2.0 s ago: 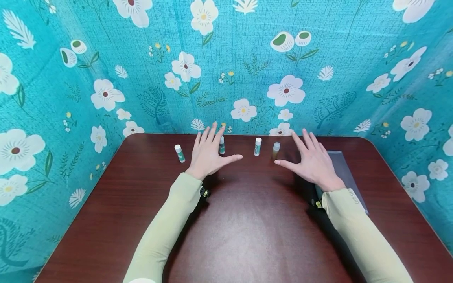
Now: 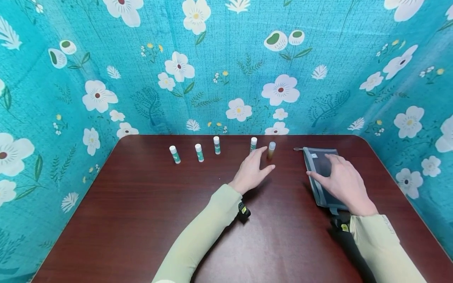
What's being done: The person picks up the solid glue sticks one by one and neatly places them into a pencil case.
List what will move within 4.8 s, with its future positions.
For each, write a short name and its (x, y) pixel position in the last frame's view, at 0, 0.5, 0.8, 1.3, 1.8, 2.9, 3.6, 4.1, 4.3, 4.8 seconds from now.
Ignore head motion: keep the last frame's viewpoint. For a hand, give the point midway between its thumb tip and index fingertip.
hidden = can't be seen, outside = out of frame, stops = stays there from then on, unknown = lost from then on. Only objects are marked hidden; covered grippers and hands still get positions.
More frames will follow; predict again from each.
gray mesh pencil case: (323, 173) (323, 173) (323, 173) (327, 175) (324, 174) (313, 170) (303, 171) (299, 171) (297, 171) (292, 168)
amber glue stick with translucent cap: (270, 151) (270, 151) (270, 151) (270, 151) (271, 152) (269, 152) (265, 157) (264, 158) (264, 159) (260, 158)
left hand: (274, 156) (275, 153) (276, 151) (277, 149) (276, 153) (274, 151) (270, 156) (268, 158) (268, 158) (264, 156)
right hand: (322, 165) (324, 175) (325, 182) (327, 186) (328, 185) (320, 178) (311, 177) (305, 176) (303, 176) (298, 178)

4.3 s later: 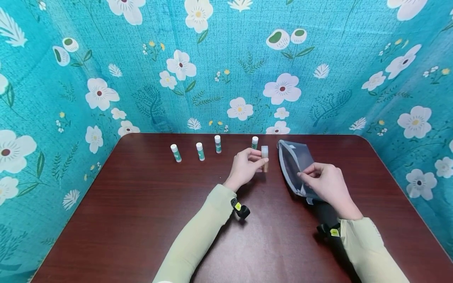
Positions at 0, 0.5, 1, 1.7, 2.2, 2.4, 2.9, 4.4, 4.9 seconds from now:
gray mesh pencil case: (299, 168) (295, 169) (290, 172) stops
amber glue stick with translucent cap: (265, 158) (262, 157) (263, 160) (271, 167) (271, 166) (270, 167) (273, 170) hidden hidden
left hand: (269, 158) (266, 155) (267, 159) (275, 165) (275, 165) (274, 165) (274, 166) (256, 150) (256, 146)
right hand: (305, 175) (300, 177) (295, 180) stops

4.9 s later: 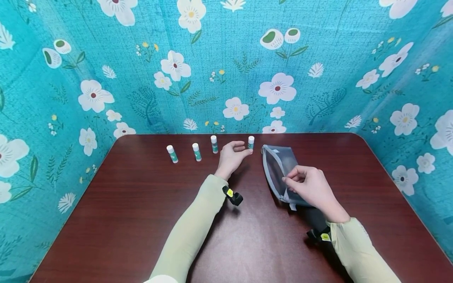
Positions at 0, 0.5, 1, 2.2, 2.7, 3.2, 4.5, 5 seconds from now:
left hand: (252, 146) (252, 143) (256, 142) (256, 146) (256, 146) (254, 146) (257, 151) (259, 153)

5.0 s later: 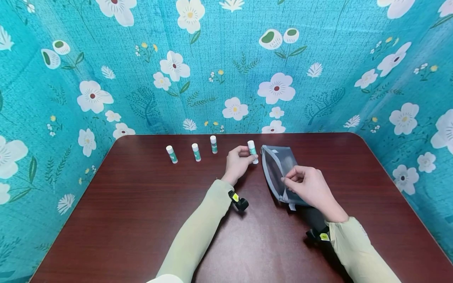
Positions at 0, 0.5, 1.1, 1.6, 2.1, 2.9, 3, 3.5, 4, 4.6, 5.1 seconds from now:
white and green glue stick: (253, 152) (254, 154) (257, 157) (259, 163) (262, 166) (264, 167) (264, 167) (270, 170) (286, 166) stops
left hand: (259, 153) (260, 154) (262, 157) (264, 164) (267, 166) (269, 167) (269, 167) (271, 167) (270, 166) (262, 160) (255, 154)

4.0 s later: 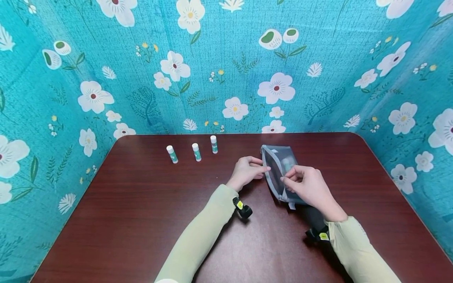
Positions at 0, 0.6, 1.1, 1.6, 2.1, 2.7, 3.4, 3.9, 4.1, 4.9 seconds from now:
left hand: (270, 166) (262, 160) (255, 154) (246, 146) (238, 144) (229, 139) (219, 132) (218, 134) (219, 137) (221, 143)

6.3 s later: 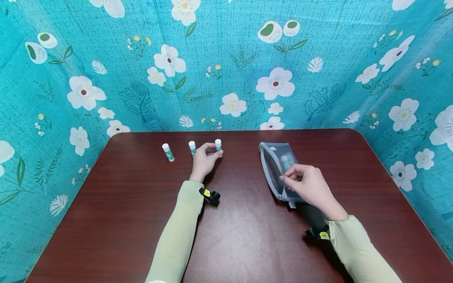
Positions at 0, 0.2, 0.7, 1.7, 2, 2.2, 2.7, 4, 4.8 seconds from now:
white and green glue stick: (219, 148) (219, 147) (219, 148) (225, 148) (229, 149) (230, 151) (234, 152) (248, 159) (260, 164)
left hand: (223, 148) (223, 148) (224, 147) (230, 148) (233, 148) (235, 149) (238, 151) (252, 157) (264, 164)

